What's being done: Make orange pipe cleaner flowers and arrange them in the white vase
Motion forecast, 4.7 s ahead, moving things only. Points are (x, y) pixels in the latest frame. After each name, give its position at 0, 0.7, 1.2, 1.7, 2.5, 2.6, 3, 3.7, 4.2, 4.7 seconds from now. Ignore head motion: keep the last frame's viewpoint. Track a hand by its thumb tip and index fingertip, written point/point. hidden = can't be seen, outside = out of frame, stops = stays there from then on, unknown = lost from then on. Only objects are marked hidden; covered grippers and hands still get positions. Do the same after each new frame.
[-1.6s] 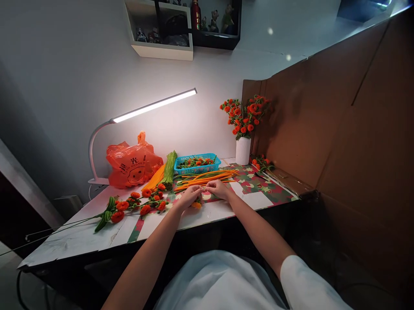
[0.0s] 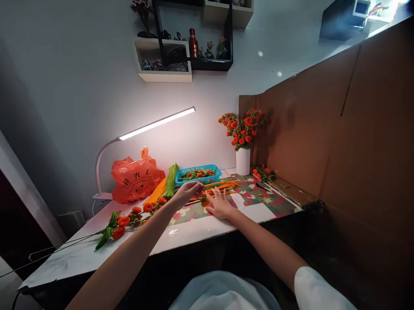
small orange pipe cleaner flower piece: (202, 198) (132, 156) hidden hidden hidden hidden hidden hidden hidden hidden
right hand: (206, 207)/(206, 191) (224, 193)/(218, 185) (230, 115)/(234, 113) (233, 117)/(233, 115) (240, 121)/(241, 119) (240, 118)/(242, 117) (240, 117)/(239, 117) (244, 145)/(247, 144) (243, 142)/(242, 144) (244, 142)/(242, 143)

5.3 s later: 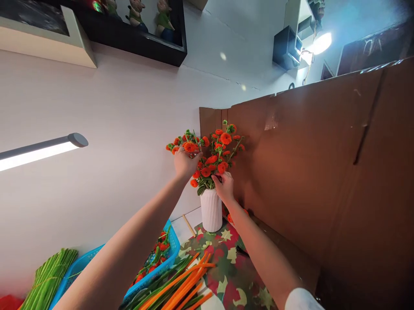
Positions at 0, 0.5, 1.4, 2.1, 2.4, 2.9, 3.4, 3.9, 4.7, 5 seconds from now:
orange pipe cleaner flower stem: (223, 157) (232, 141) (242, 244) (238, 250) stops
orange pipe cleaner flower stem: hidden hidden hidden hidden hidden (196, 168) (198, 156) (188, 145) (172, 116) (150, 118)
orange pipe cleaner flower stem: hidden hidden hidden hidden hidden (222, 165) (220, 161) (219, 149) (231, 109) (205, 130)
right hand: (213, 175)/(213, 177) (222, 156)/(221, 156) (247, 257)/(247, 267) (213, 182)/(213, 185) (214, 181)/(213, 183) (215, 178)/(215, 176) (214, 174)/(213, 175) (213, 163)/(213, 166) (218, 131)/(220, 132) (192, 150)/(197, 152)

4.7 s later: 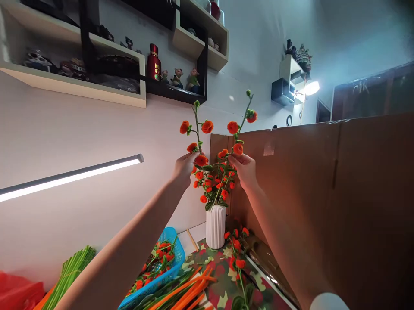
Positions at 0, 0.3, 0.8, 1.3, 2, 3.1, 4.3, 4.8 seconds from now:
orange pipe cleaner flower stem: (238, 263) (238, 263) (238, 263) (238, 263) (247, 269) (249, 250) (223, 166) (211, 180)
orange pipe cleaner flower stem: (199, 146) (189, 148) (178, 193) (152, 247) (144, 253) stops
orange pipe cleaner flower stem: (237, 140) (217, 154) (176, 197) (165, 242) (164, 247) stops
left hand: (200, 153)/(203, 152) (190, 150)/(193, 152) (181, 185)/(180, 191) (155, 245)/(151, 254) (144, 252)/(138, 249) (223, 280)/(227, 277) (200, 258)/(205, 259) (200, 218)/(199, 205)
right hand: (228, 157)/(229, 157) (210, 169)/(212, 170) (156, 227)/(159, 227) (138, 263)/(146, 273) (255, 304)/outside outside (214, 186)/(215, 191) (212, 200)/(213, 202)

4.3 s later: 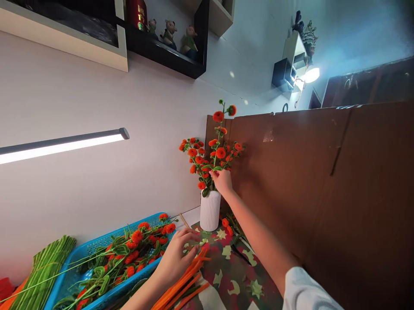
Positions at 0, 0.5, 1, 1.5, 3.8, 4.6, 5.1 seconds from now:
orange pipe cleaner flower stem: (219, 151) (206, 165) hidden hidden hidden hidden hidden
orange pipe cleaner flower stem: (133, 242) (133, 242) (133, 242) (133, 242) (141, 159) (261, 166) (306, 165)
orange pipe cleaner flower stem: (157, 232) (157, 232) hidden hidden (174, 176) (272, 177) (326, 182)
left hand: (197, 243)/(202, 243) (196, 204)/(194, 191) (210, 166)/(209, 162) (216, 171)/(215, 161) (161, 261)/(150, 294) (257, 227)/(242, 223) (257, 219)/(257, 230)
right hand: (210, 171)/(211, 177) (208, 185)/(208, 187) (217, 188)/(217, 183) (223, 191)/(222, 188) (178, 287)/(157, 257) (251, 209)/(241, 213) (270, 204)/(267, 215)

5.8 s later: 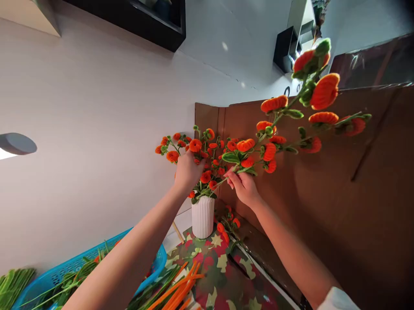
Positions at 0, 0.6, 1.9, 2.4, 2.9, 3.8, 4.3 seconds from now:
orange pipe cleaner flower stem: (270, 131) (260, 139) hidden (189, 164) (201, 156) (179, 171) (188, 171)
orange pipe cleaner flower stem: (294, 145) (281, 153) hidden hidden (231, 166) (232, 167) (238, 146)
left hand: (203, 159)/(201, 156) (195, 152)/(191, 149) (194, 155)/(193, 156) (185, 157)/(186, 151) (204, 154)/(204, 153) (185, 169)/(187, 165) (195, 177)/(197, 174)

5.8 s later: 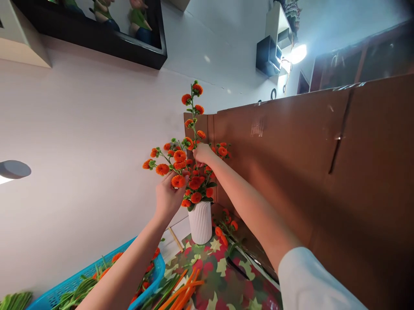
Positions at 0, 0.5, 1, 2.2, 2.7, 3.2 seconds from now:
orange pipe cleaner flower stem: hidden (199, 138) (196, 146) (205, 158) (203, 157) hidden
left hand: (187, 177)/(186, 179) (188, 176)/(185, 181) (187, 176)/(185, 180) (191, 174)/(188, 182) (194, 183)/(185, 171) (192, 195)/(188, 188)

